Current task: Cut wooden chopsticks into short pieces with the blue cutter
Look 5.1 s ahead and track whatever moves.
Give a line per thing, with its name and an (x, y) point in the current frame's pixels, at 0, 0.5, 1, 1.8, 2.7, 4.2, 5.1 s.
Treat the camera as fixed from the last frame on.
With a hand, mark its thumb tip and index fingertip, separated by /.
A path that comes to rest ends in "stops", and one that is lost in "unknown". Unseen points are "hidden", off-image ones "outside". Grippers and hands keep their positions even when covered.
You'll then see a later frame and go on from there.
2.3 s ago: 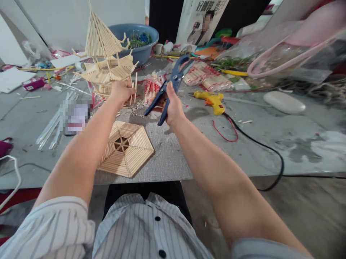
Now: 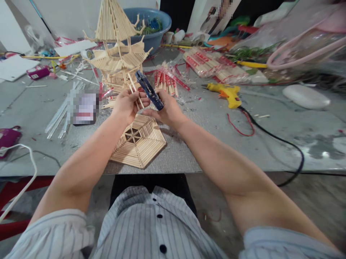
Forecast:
blue cutter: (149, 91) (144, 96) (146, 93) (177, 68) (180, 67) (151, 89) (152, 88)
short wooden chopstick pieces: (135, 92) (136, 95) (137, 93) (151, 106) (156, 102) (138, 84) (141, 81)
left hand: (139, 91)/(143, 89) (139, 89)/(142, 87) (144, 92)/(147, 91) (159, 112)/(157, 114) (161, 108)/(159, 110) (145, 90)/(144, 95) (133, 92)/(134, 94)
right hand: (141, 113)/(147, 99) (140, 115)/(146, 98) (142, 113)/(148, 96) (149, 97)/(155, 96) (152, 94)/(159, 96) (144, 111)/(151, 94) (158, 107)/(159, 93)

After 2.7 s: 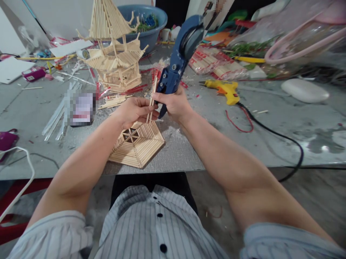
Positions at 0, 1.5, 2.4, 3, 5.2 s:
blue cutter: (176, 65) (147, 87) (149, 87) (147, 89) hidden
short wooden chopstick pieces: (152, 101) (134, 83) (137, 79) (139, 82) hidden
left hand: (158, 107)/(156, 109) (141, 89)/(141, 94) (129, 92)/(131, 93) (131, 92)/(131, 93) (124, 104)/(125, 101)
right hand: (148, 93)/(156, 95) (141, 110)/(148, 93) (155, 106)/(156, 91) (155, 105)/(156, 93) unknown

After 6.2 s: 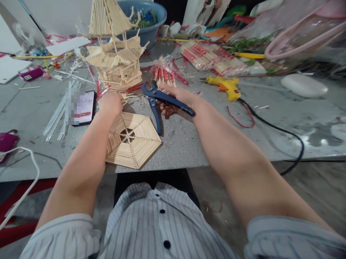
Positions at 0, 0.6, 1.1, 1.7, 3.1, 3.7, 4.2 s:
blue cutter: (158, 97) (188, 69) (208, 50) (177, 75) (175, 80) (179, 83) (179, 83)
left hand: (120, 103)/(122, 104) (121, 104)/(121, 103) (124, 102)/(122, 102) (139, 109)/(136, 111) stops
right hand: (161, 86)/(159, 104) (193, 72)/(185, 79) (188, 64)/(185, 67) (174, 89)/(182, 78) (170, 94)/(172, 89) (171, 95)/(169, 93) unknown

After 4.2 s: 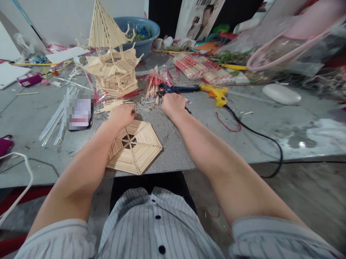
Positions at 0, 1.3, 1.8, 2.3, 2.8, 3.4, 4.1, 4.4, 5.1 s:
blue cutter: (170, 91) (170, 91) (168, 95) (154, 80) (142, 81) (144, 79) (148, 78) (160, 88) (167, 96)
wooden chopstick: hidden (146, 94) (138, 93) (137, 94) (139, 92) (140, 92) (138, 95) (133, 100) (158, 75)
wooden chopstick: hidden (148, 94) (139, 94) (138, 94) (140, 93) (141, 93) (139, 96) (134, 100) (159, 76)
red and clear chopstick wrapper: hidden (147, 94) (139, 93) (138, 94) (140, 92) (140, 92) (138, 95) (133, 100) (151, 82)
left hand: (135, 114)/(132, 115) (140, 96)/(137, 113) (129, 105)/(129, 108) (133, 100)/(132, 104) (135, 94)/(139, 98) (133, 91)/(139, 96) (137, 102)/(138, 104) (124, 102)/(122, 105) (131, 100)/(132, 102)

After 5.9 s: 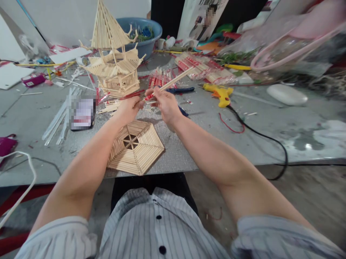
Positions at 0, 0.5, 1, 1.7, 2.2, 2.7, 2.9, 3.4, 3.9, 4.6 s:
wooden chopstick: (170, 83) (187, 81) (182, 79) (165, 90) (159, 90) (156, 91) (157, 90) (147, 78) (125, 77) (136, 74)
wooden chopstick: (171, 84) (187, 83) (181, 81) (165, 91) (159, 92) (156, 93) (158, 91) (159, 89) (148, 113) (147, 112)
red and clear chopstick wrapper: (150, 96) (128, 87) (141, 54) hidden hidden hidden hidden hidden hidden hidden
left hand: (143, 103)/(141, 110) (111, 94)/(115, 97) (125, 95)/(123, 82) (123, 114)/(121, 112) (119, 114)/(119, 113) (132, 101)/(137, 98) (138, 101)/(138, 102) (131, 99)/(132, 101) (136, 90)/(139, 93) (143, 92)/(145, 95)
right hand: (156, 81)/(148, 95) (223, 65)/(206, 76) (206, 68)/(189, 76) (175, 72)/(171, 84) (164, 79)/(162, 87) (154, 86)/(154, 91) (158, 83)/(156, 89) (161, 82)/(157, 88) (146, 114)/(138, 112) (138, 120)/(137, 89)

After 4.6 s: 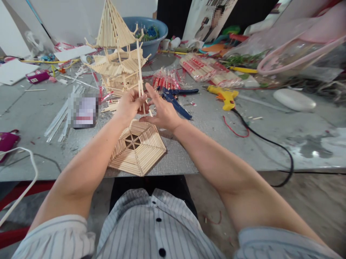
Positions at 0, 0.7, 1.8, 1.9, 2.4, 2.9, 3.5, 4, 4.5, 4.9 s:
wooden chopstick: (140, 73) (153, 72) (162, 69) (163, 70) (151, 84) (148, 83) (145, 82) (148, 81) (128, 74) (130, 73)
left hand: (147, 92)/(148, 95) (155, 100)/(153, 108) (152, 111)/(144, 116) (151, 112)/(143, 117) (148, 116)/(143, 119) (140, 115)/(146, 114) (149, 108)/(150, 106) (151, 106)/(148, 110) (134, 89)/(136, 94) (134, 91)/(136, 96)
right hand: (140, 120)/(140, 89) (141, 120)/(139, 85) (142, 102)/(146, 107) (142, 103)/(144, 107) (143, 108)/(147, 113) (143, 109)/(150, 114) (143, 110)/(145, 116) (143, 113)/(144, 117) (170, 101)/(172, 94) (173, 102)/(175, 101)

